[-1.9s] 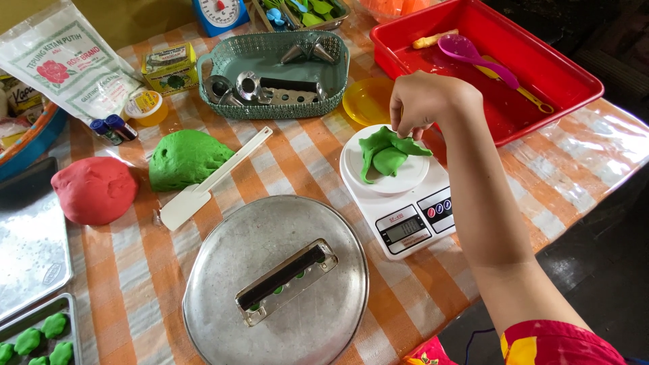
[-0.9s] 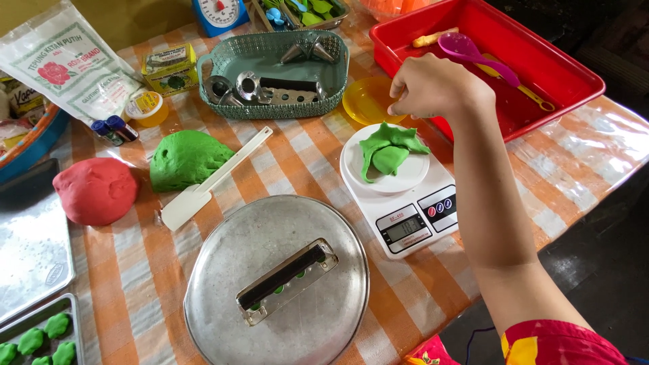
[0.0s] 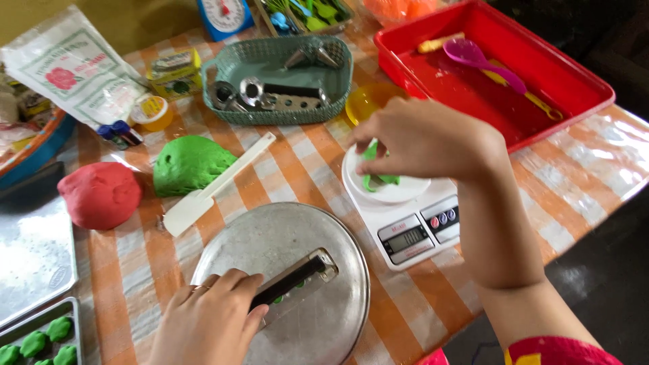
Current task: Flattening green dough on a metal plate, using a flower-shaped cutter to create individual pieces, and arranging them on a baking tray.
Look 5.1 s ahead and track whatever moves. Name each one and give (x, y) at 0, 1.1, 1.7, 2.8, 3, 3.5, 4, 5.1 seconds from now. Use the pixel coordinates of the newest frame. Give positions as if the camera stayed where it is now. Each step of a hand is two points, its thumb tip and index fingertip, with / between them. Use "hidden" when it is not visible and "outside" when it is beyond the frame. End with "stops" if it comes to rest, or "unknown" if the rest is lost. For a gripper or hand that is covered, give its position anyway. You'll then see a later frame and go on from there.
left hand: (265, 311)/(258, 284) (271, 300)/(260, 314) (274, 309)/(256, 324) (237, 317)/(256, 328) (241, 314)/(259, 326) stops
right hand: (359, 170)/(359, 155) (315, 278)/(322, 267) (314, 282)/(322, 274) (313, 282)/(317, 272) stops

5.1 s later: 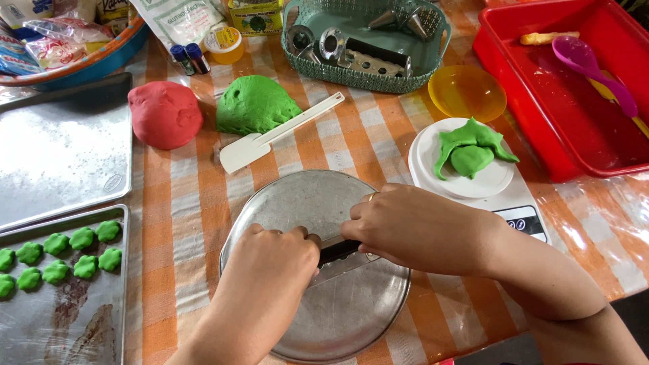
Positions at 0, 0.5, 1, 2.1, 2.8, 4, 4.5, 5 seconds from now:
metal flower cutter with black handle: (333, 258) (332, 257) (332, 257) (332, 256) (332, 256) (322, 241) stops
left hand: (285, 265)/(301, 279) (285, 263)/(299, 278) (294, 262)/(300, 278) (304, 264)/(301, 277) (308, 264)/(301, 277) (290, 261)/(287, 262) (277, 256)/(280, 264) (286, 257)/(281, 268)
right hand: (363, 252)/(370, 244) (364, 253)/(371, 245) (363, 252)/(372, 245) (367, 247)/(370, 246) (369, 246)/(371, 245) (380, 264)/(354, 253) (376, 283)/(354, 292) (352, 278)/(345, 288)

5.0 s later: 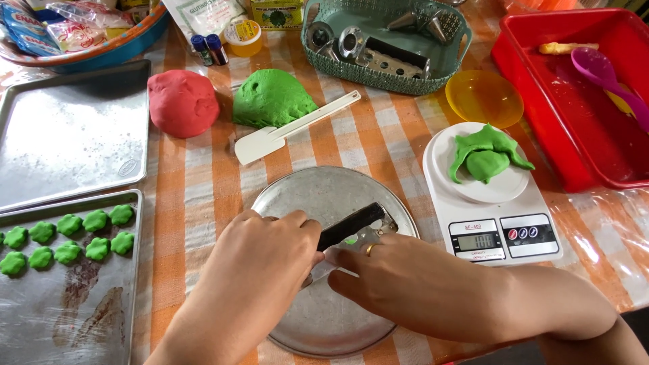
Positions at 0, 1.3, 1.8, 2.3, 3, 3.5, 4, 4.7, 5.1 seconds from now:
metal flower cutter with black handle: (340, 237) (326, 215) (327, 217) (329, 219) (331, 207) (324, 184) (354, 210) (344, 191) (431, 72)
left hand: (300, 252)/(294, 261) (295, 229)/(286, 234) (290, 226)/(287, 236) (286, 227)/(286, 238) (308, 230)/(289, 220) (290, 208)/(288, 186) (289, 201)/(319, 201) (341, 245)/(354, 239) (285, 161)/(307, 144)
right hand: (366, 276)/(359, 285) (337, 250)/(311, 250) (338, 252)/(311, 254) (337, 252)/(312, 254) (347, 248)/(321, 250) (349, 236)/(340, 236) (476, 145)/(473, 157) (407, 173)/(382, 130) (498, 73)/(476, 55)

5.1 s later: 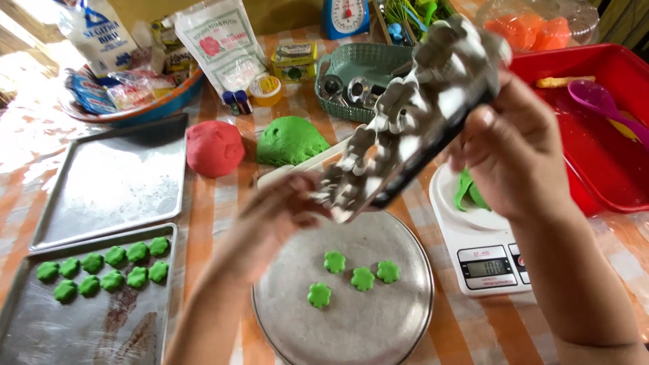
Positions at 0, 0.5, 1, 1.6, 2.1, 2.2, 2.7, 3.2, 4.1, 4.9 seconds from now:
metal flower cutter with black handle: (411, 122) (369, 177) (373, 181) stops
green dough flower: (335, 262) (335, 262) (335, 262) (332, 268) (291, 281) (277, 289) (20, 296) (39, 295) (26, 301) (26, 301)
green dough flower: (362, 278) (362, 278) (362, 278) (362, 278) (362, 278) (362, 278) (362, 278) (362, 278) (365, 281) (323, 284)
left hand: (298, 195)/(317, 181) (266, 186)/(279, 179) (263, 193)/(277, 183) (286, 208)/(300, 196) (299, 294)/(300, 267) (286, 298)/(289, 275) (25, 298)/(15, 302) (30, 296)/(33, 299) (243, 276)/(253, 256) (322, 297)/(321, 271)
right hand: (465, 121)/(447, 107) (364, 163)/(359, 149) (334, 261)/(326, 244) (341, 274)/(335, 266) (311, 288)/(300, 271) (308, 299)/(287, 277) (326, 268)/(310, 256) (326, 265)/(315, 251) (378, 307)/(353, 286) (334, 304)/(310, 284)

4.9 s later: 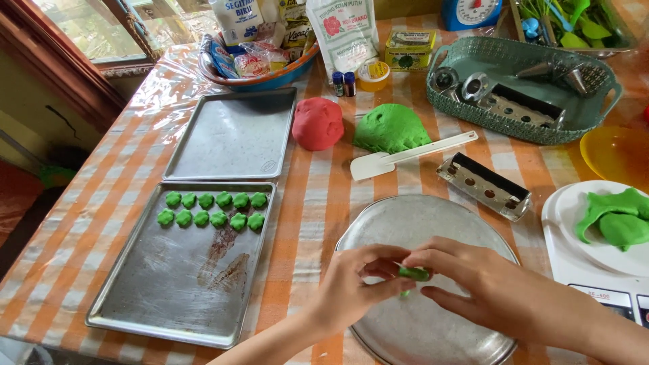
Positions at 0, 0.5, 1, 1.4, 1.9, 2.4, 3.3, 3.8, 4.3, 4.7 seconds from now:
green dough flower: (413, 273) (237, 227) (250, 239) (250, 241) stops
green dough flower: (404, 293) (404, 293) (394, 287) (394, 288) (404, 296) (392, 305) (225, 238) stops
left hand: (413, 284)/(414, 259) (239, 235)/(237, 221) (249, 235)/(247, 234) (248, 237)/(247, 236) (290, 258)/(292, 243) (392, 319)/(385, 297) (222, 237)/(224, 228) (222, 230)/(222, 227) (283, 238)/(284, 222) (348, 246)/(350, 234)
right hand: (421, 295)/(402, 269) (403, 311)/(383, 282) (405, 293)/(383, 274) (404, 287)/(393, 284) (406, 298)/(405, 296) (394, 318)/(390, 303) (469, 302)/(457, 268) (477, 308)/(472, 282) (483, 302)/(476, 286) (484, 299)/(481, 286)

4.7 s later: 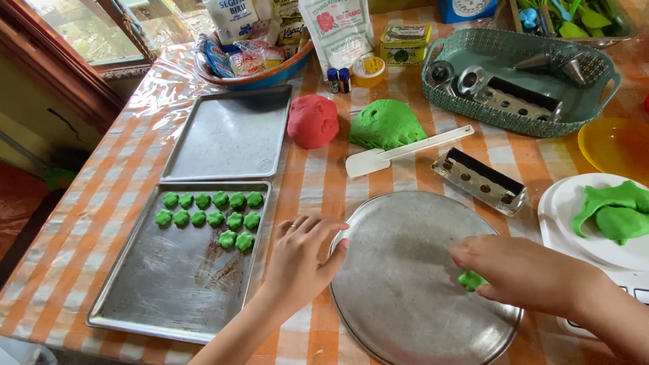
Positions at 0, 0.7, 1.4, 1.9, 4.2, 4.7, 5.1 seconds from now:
green dough scraps: (615, 212) (615, 212) (615, 212) (615, 212) (430, 243) (407, 273) (430, 306)
green dough flower: (472, 280) (407, 293) (200, 228) (209, 234) hidden (227, 230) (227, 230)
left hand: (345, 243)/(346, 231) (412, 310)/(405, 297) (200, 229)/(197, 230) (207, 234)/(208, 239) (431, 302)/(428, 286) (395, 270)/(375, 233) (401, 300)/(380, 233)
right hand: (482, 294)/(480, 281) (411, 306)/(415, 303) (407, 299)/(407, 287) (407, 305)/(409, 292) (437, 225)/(415, 217) (385, 286)/(383, 258) (411, 297)/(423, 293)

